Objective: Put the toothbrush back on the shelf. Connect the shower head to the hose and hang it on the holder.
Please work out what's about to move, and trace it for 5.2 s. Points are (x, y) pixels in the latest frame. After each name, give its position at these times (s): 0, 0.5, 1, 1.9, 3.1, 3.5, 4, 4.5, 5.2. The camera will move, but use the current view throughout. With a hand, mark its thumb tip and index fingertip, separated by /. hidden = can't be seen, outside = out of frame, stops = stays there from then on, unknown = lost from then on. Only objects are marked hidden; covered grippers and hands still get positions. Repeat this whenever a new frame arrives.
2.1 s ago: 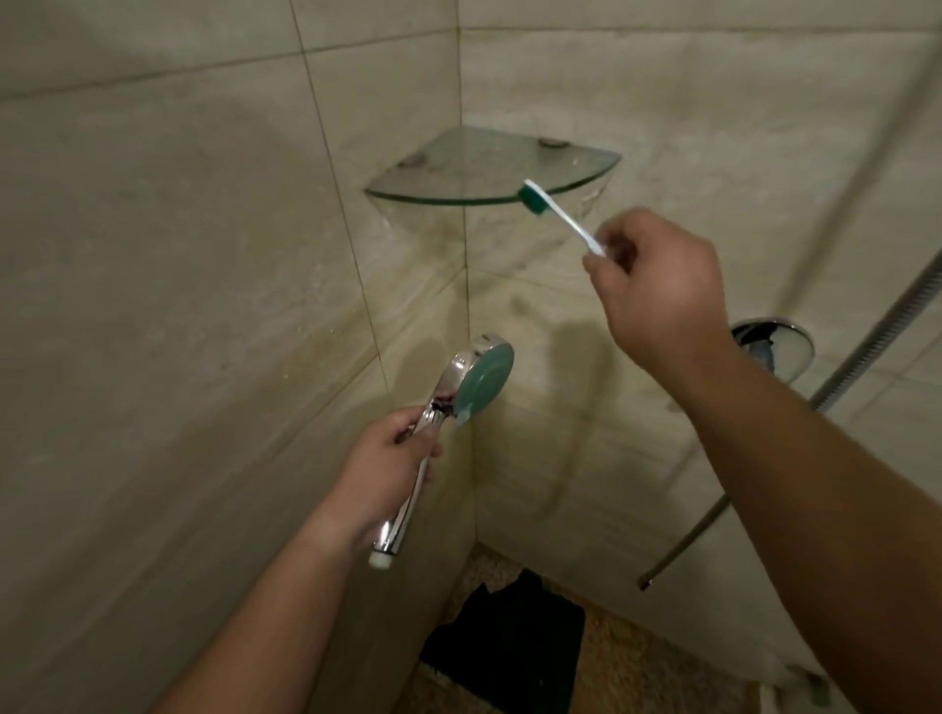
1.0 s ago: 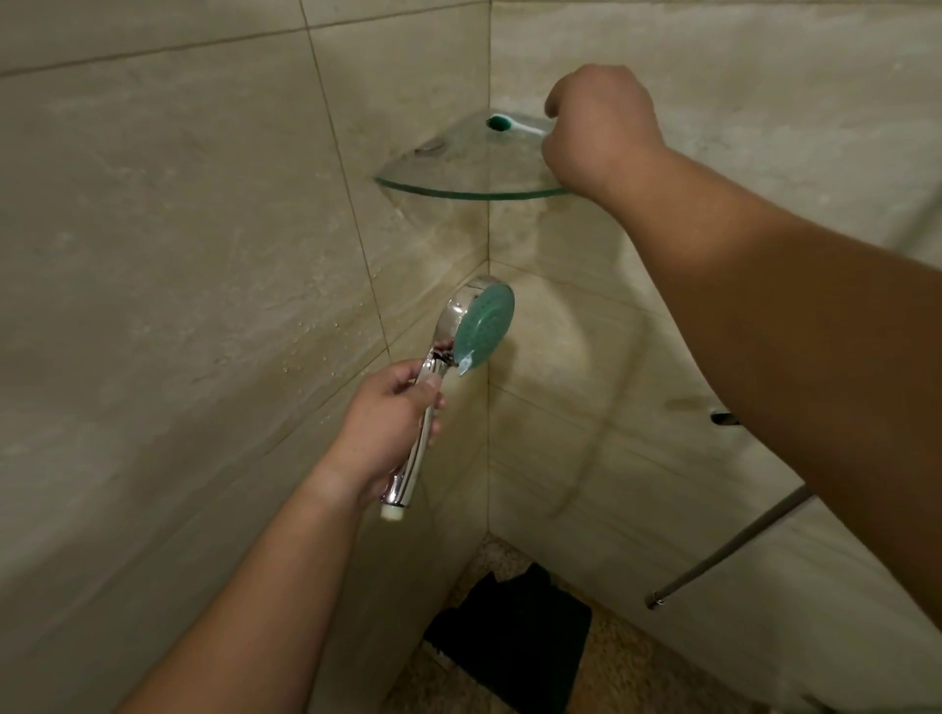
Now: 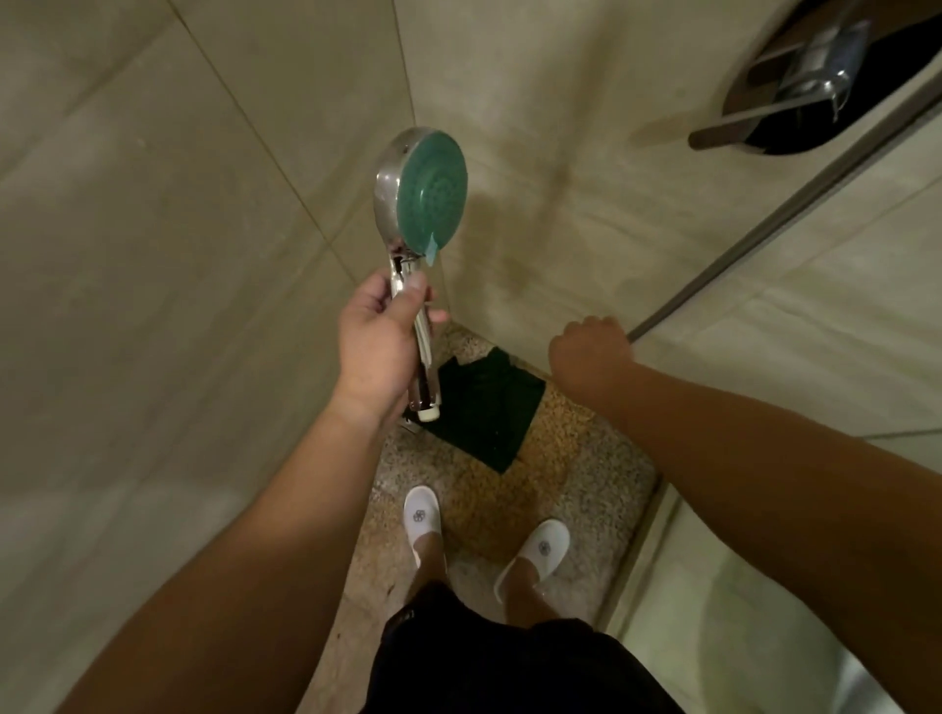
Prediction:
chrome shower head with green face: (409, 258) (391, 275) (323, 174) (352, 21) outside outside outside outside outside
flexible metal shower hose: (795, 206) (807, 288) (935, 442) outside outside outside outside outside outside
left hand: (417, 280)/(428, 277) (410, 289)/(407, 269) (361, 186)/(365, 176) (398, 60)/(405, 37) (418, 16)/outside (409, 22)/(415, 7) (406, 16)/(413, 4) (415, 19)/(425, 5) (423, 13)/(433, 1)
right hand: (572, 362)/(575, 363) (579, 365)/(576, 355) (617, 318)/(599, 283) (555, 287)/(577, 252) (565, 272)/(583, 251) (600, 235)/(573, 230) (571, 246)/(575, 253) (571, 248)/(579, 263) (582, 239)/(574, 275)

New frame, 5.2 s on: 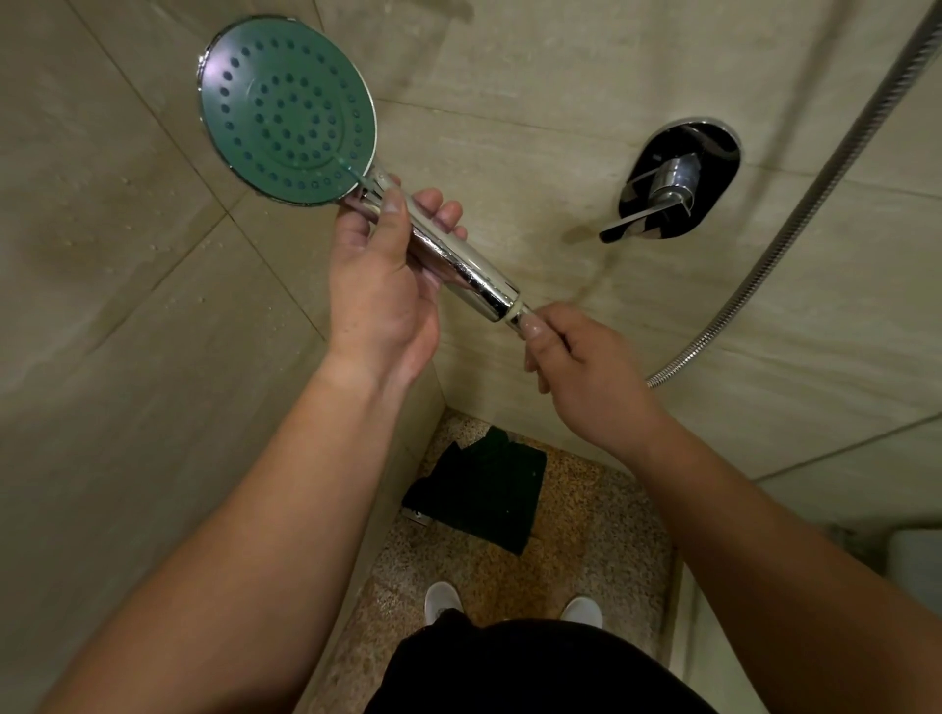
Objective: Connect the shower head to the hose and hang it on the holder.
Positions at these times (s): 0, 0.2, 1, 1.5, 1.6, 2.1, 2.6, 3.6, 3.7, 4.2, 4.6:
chrome shower head with green face: (365, 191) (366, 191) (370, 193) (370, 192) (370, 192) (371, 192) (370, 193) (366, 193) (371, 195) (467, 264) (461, 298)
flexible metal shower hose: (802, 216) (802, 214) (804, 215) (796, 207) (794, 206) (782, 201) (775, 197) (698, 204) (703, 204) outside outside
left hand: (399, 205)/(404, 198) (399, 205)/(406, 199) (401, 208)/(409, 196) (403, 204)/(408, 199) (403, 204)/(408, 199) (402, 203)/(408, 194) (401, 204)/(407, 196) (396, 206)/(402, 199) (403, 210)/(409, 200) (513, 300)/(489, 284) (531, 304)/(480, 314)
right hand: (524, 320)/(526, 345) (515, 328)/(529, 326) (532, 311)/(525, 344) (519, 318)/(528, 335) (529, 308)/(519, 336) (512, 321)/(525, 326) (515, 312)/(514, 330) (504, 315)/(500, 356) (510, 314)/(503, 361) (613, 229)/(608, 241) (635, 206)/(619, 215)

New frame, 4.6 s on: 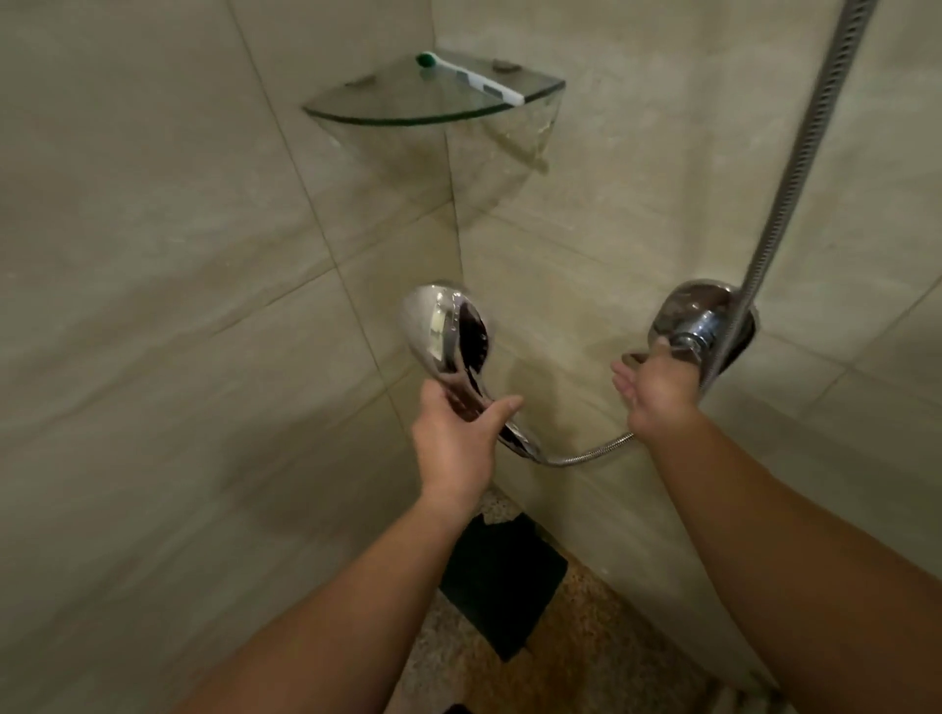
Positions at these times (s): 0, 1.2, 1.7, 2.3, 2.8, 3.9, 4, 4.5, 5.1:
chrome shower head with green face: (461, 372) (452, 352) (449, 349) (437, 345) (434, 351) (446, 354) (450, 353) (452, 349) (499, 347)
left hand: (517, 394)/(473, 390) (499, 368)/(458, 366) (495, 363)/(456, 360) (483, 359)/(446, 361) (482, 364)/(441, 367) (496, 371)/(455, 371) (495, 370)/(455, 369) (497, 363)/(458, 363) (537, 381)/(497, 373)
right hand: (657, 339)/(647, 343) (667, 342)/(656, 357) (667, 342)/(655, 356) (653, 338)/(637, 350) (657, 343)/(641, 352) (662, 340)/(658, 346) (661, 342)/(654, 349) (647, 344)/(641, 352) (513, 444)/(526, 402)

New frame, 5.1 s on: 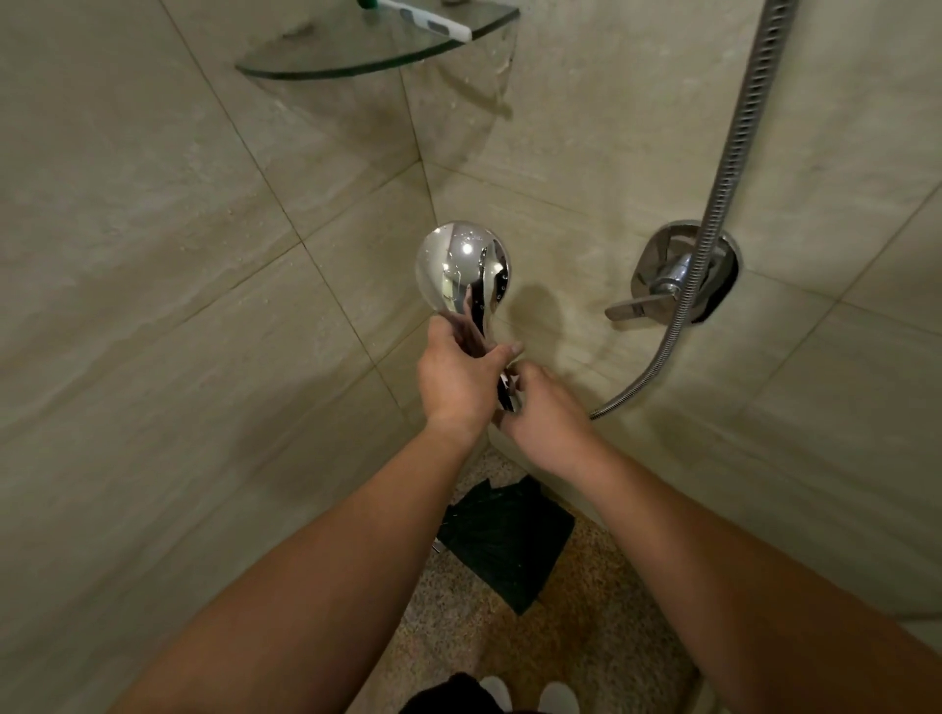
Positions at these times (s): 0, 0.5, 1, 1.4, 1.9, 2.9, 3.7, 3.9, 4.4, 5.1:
chrome shower head with green face: (474, 312) (468, 281) (481, 233) (495, 217) (532, 215) (571, 214) (569, 227) (578, 216) (534, 182) (517, 166)
left hand: (516, 344)/(474, 339) (483, 314)/(473, 304) (465, 255)/(476, 220) (477, 232)/(481, 196) (505, 229)/(520, 211) (542, 234)/(562, 206) (543, 247)/(558, 211) (528, 238)/(544, 201) (501, 217)/(515, 181) (504, 196)/(522, 159)
right hand: (497, 410)/(508, 366) (470, 351)/(477, 329) (456, 251)/(478, 248) (488, 222)/(500, 235) (518, 220)/(522, 231) (548, 230)/(568, 233) (555, 237)/(570, 235) (554, 224)/(573, 226) (517, 185)/(539, 186) (494, 176)/(513, 174)

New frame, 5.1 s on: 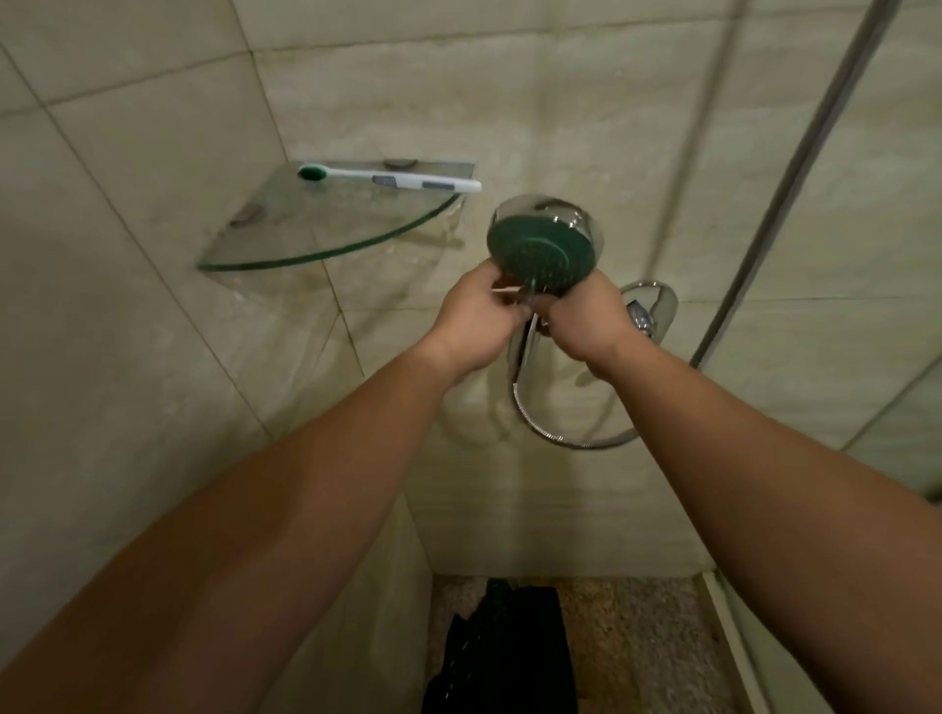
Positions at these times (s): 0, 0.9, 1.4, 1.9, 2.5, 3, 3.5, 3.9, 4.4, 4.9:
chrome shower head with green face: (536, 281) outside outside outside hidden hidden hidden hidden hidden hidden
left hand: (531, 309)/(528, 276) (584, 38)/outside outside outside unknown
right hand: (526, 295)/(529, 289) (576, 109)/(564, 81) outside outside unknown

